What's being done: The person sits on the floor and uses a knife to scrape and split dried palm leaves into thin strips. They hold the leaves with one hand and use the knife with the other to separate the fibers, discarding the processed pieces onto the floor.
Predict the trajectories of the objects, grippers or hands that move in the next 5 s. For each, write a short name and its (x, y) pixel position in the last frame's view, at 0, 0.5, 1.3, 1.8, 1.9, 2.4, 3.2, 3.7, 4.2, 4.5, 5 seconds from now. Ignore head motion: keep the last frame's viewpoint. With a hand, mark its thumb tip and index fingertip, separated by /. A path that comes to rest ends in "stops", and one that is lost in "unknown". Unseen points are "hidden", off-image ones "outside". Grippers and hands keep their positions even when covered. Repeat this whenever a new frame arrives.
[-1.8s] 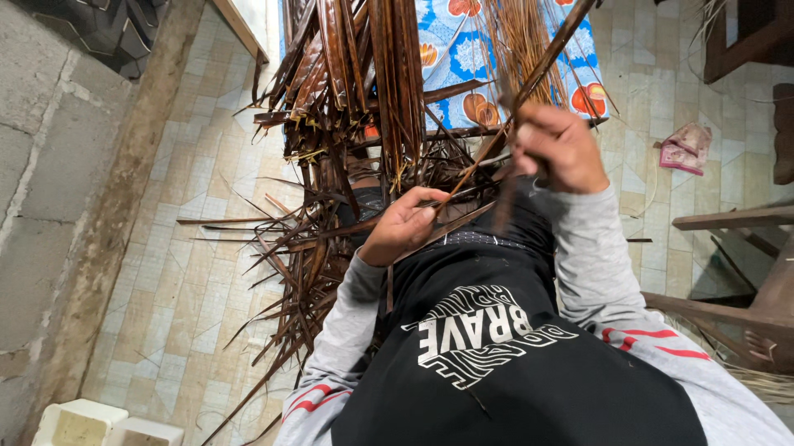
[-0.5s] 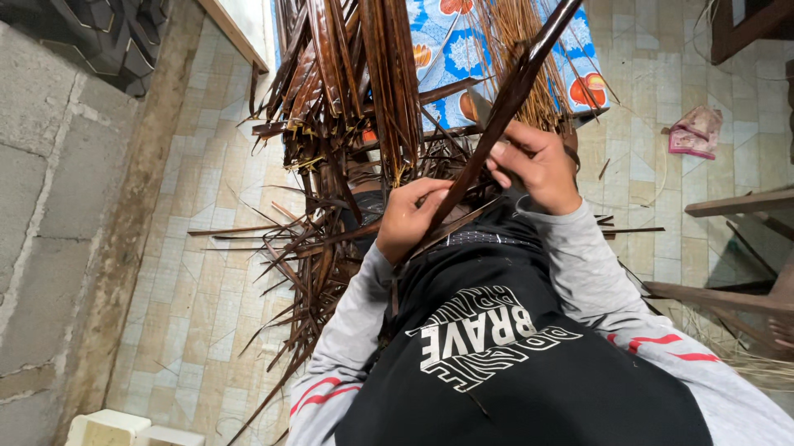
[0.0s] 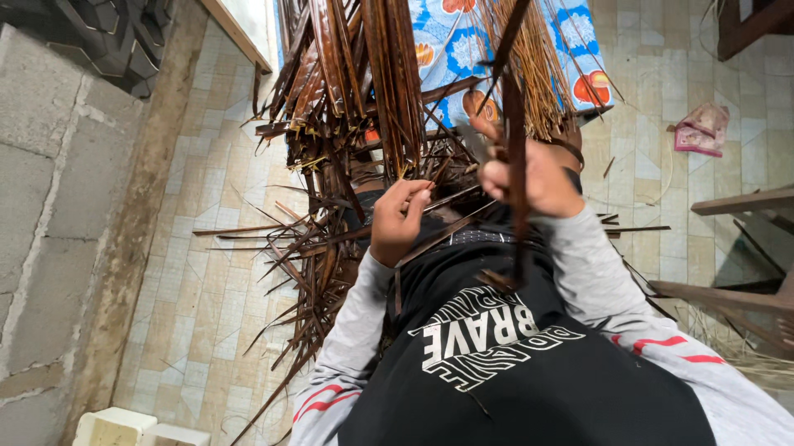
knife: (476, 144) (437, 173) (509, 103) (502, 121) (538, 99) (442, 167) (497, 126) (459, 104) (462, 115) (433, 163) (458, 162)
dried palm leaf with thin midrib: (511, 118) (498, 122) (515, 115) (512, 109) (534, 100) (502, 139) (506, 124) (475, 152) (393, 132) (410, 155) (437, 152)
left hand: (425, 190)/(432, 184) (435, 180)/(439, 178) (434, 182)/(437, 162) (429, 186)/(435, 181) (419, 191)/(427, 187) (441, 169)/(451, 164) (430, 190)/(438, 185) (428, 189)/(435, 184) (374, 177)/(380, 172) (401, 171)/(407, 166) (415, 179)/(423, 177)
right hand: (480, 169)/(471, 142) (453, 198)/(437, 155) (521, 132)/(505, 105) (512, 138)/(502, 126) (538, 114)/(523, 91) (475, 176)/(461, 137) (504, 149)/(493, 121) (483, 126)/(473, 89) (472, 133)/(483, 79) (455, 182)/(429, 140) (466, 167)/(437, 136)

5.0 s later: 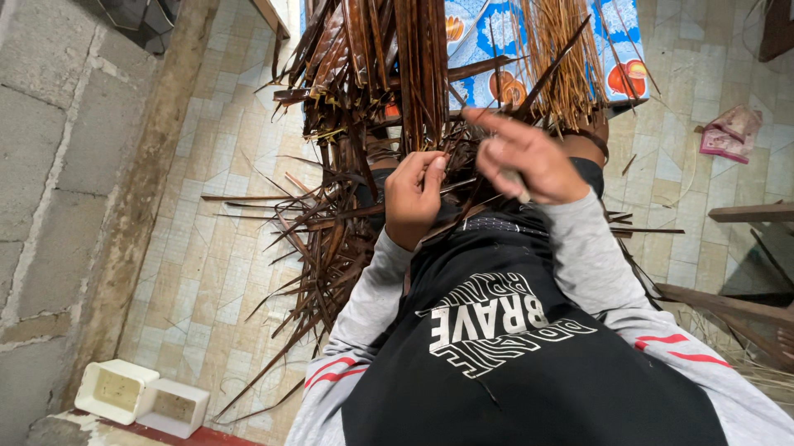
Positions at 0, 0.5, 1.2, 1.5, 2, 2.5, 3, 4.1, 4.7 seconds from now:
knife: (486, 142) (540, 111) (470, 150) (469, 146) (477, 141) (514, 114) (522, 93) (478, 138) (507, 117)
dried palm leaf with thin midrib: (465, 130) (484, 135) (484, 154) (486, 146) (489, 148) (502, 140) (510, 136) (490, 150) (495, 138)
left hand: (439, 157)/(447, 155) (446, 166)/(454, 162) (461, 164)/(475, 164) (460, 162)/(475, 167) (465, 171)/(481, 170) (460, 183)/(475, 181) (493, 177)/(498, 141) (450, 177)/(465, 164) (446, 179)/(458, 165)
right hand: (495, 148)/(467, 113) (545, 108)/(534, 98) (484, 177)/(473, 137) (486, 170)/(476, 135) (490, 167)/(476, 132) (521, 135)/(507, 129) (526, 126)/(519, 98) (492, 165)/(480, 124) (511, 135)/(500, 102)

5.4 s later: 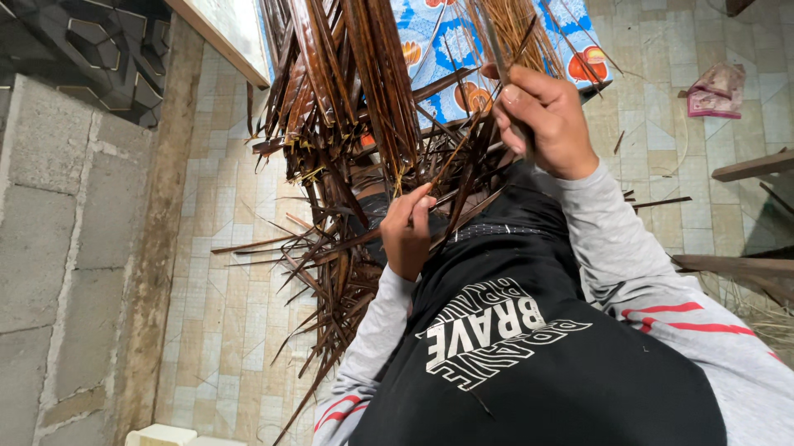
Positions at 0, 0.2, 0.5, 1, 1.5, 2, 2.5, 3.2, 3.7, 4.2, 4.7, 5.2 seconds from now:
knife: (499, 59) (488, 71) (496, 65) (454, 130) (454, 135) (423, 156) (426, 184) (424, 172) (463, 136) (475, 106) (459, 129) (466, 124)
dried palm leaf with thin midrib: (469, 134) (471, 130) (472, 131) (454, 153) (455, 167) (440, 175) (436, 189) (438, 187) (456, 160) stops
left hand: (421, 200)/(429, 186) (442, 180)/(449, 162) (437, 182)/(446, 175) (424, 184)/(433, 177) (432, 181)/(443, 176) (428, 182)/(432, 173) (429, 190)/(419, 182) (426, 183)/(412, 186) (434, 194)/(442, 183) (423, 200)/(431, 189) stops
right hand: (502, 92)/(487, 91) (490, 108)/(471, 91) (499, 95)/(479, 79) (463, 149)/(446, 121) (464, 148)/(441, 130) (448, 182)/(430, 156) (450, 200)/(428, 174) (451, 191)/(428, 163) (476, 149)/(465, 121) (485, 138)/(472, 117) (474, 155)/(458, 118) (481, 153)/(468, 122)

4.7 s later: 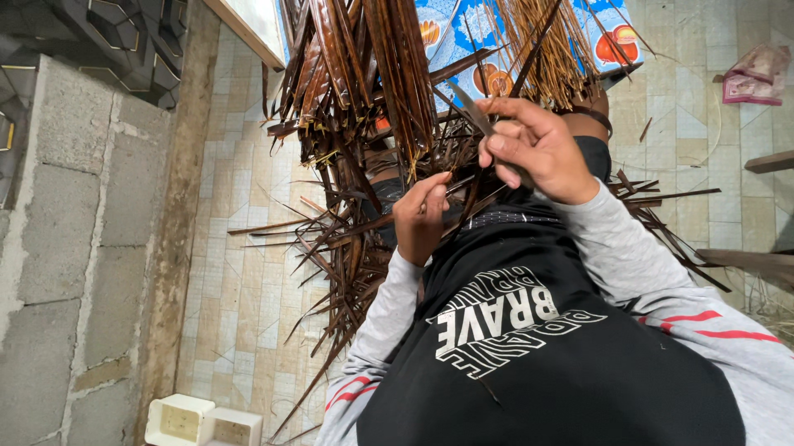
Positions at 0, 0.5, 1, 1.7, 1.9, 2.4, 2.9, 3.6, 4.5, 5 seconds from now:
knife: (476, 114) (484, 109) (490, 104) (476, 131) (458, 154) (469, 128) (514, 102) (503, 112) (474, 118) (454, 169)
dried palm leaf with thin midrib: (471, 146) (472, 148) (477, 145) (473, 158) (475, 161) (476, 160) (486, 142) (484, 152) (471, 154) (429, 162)
left hand: (441, 184)/(449, 172) (443, 188)/(450, 174) (448, 193)/(458, 172) (451, 191)/(461, 171) (457, 188)/(465, 173) (450, 193)/(463, 174) (444, 203)/(457, 186) (451, 197)/(468, 188) (444, 198)/(457, 188) (400, 167)/(411, 158)
right hand: (491, 142)/(476, 103) (499, 140)/(486, 107) (503, 137)/(494, 103) (490, 159)/(474, 116) (480, 178)/(462, 142) (490, 158)/(474, 140) (524, 107)/(501, 83) (508, 126)/(486, 109) (489, 133)/(480, 138) (476, 164)/(456, 169)

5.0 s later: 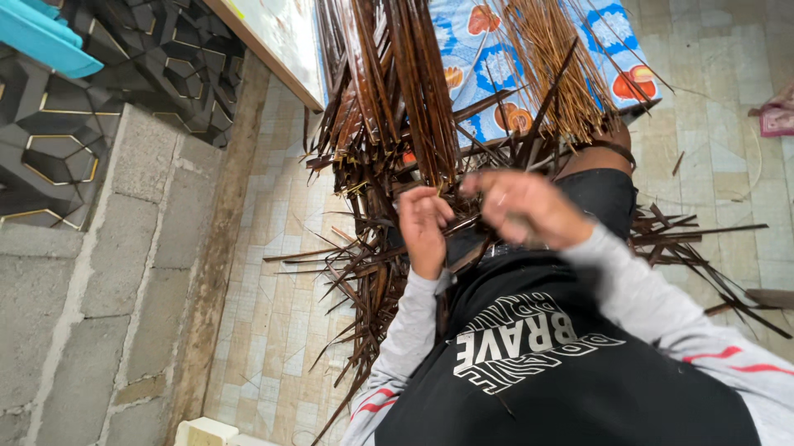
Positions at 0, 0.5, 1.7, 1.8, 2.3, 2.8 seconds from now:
knife: (471, 198) (453, 224) (470, 182) (468, 181) (464, 177) (512, 115)
dried palm leaf with thin midrib: (449, 192) (270, 198) (494, 164) (492, 163) stops
left hand: (423, 197)/(433, 189) (309, 212)/(311, 196) (440, 199)/(444, 185) (446, 192)/(449, 179) (469, 184)/(475, 177) (461, 215)/(469, 210)
right hand: (492, 193)/(474, 198) (463, 228)/(445, 236) (476, 189)/(467, 172) (475, 190)/(465, 174) (477, 197)/(466, 167) (507, 110)/(504, 106)

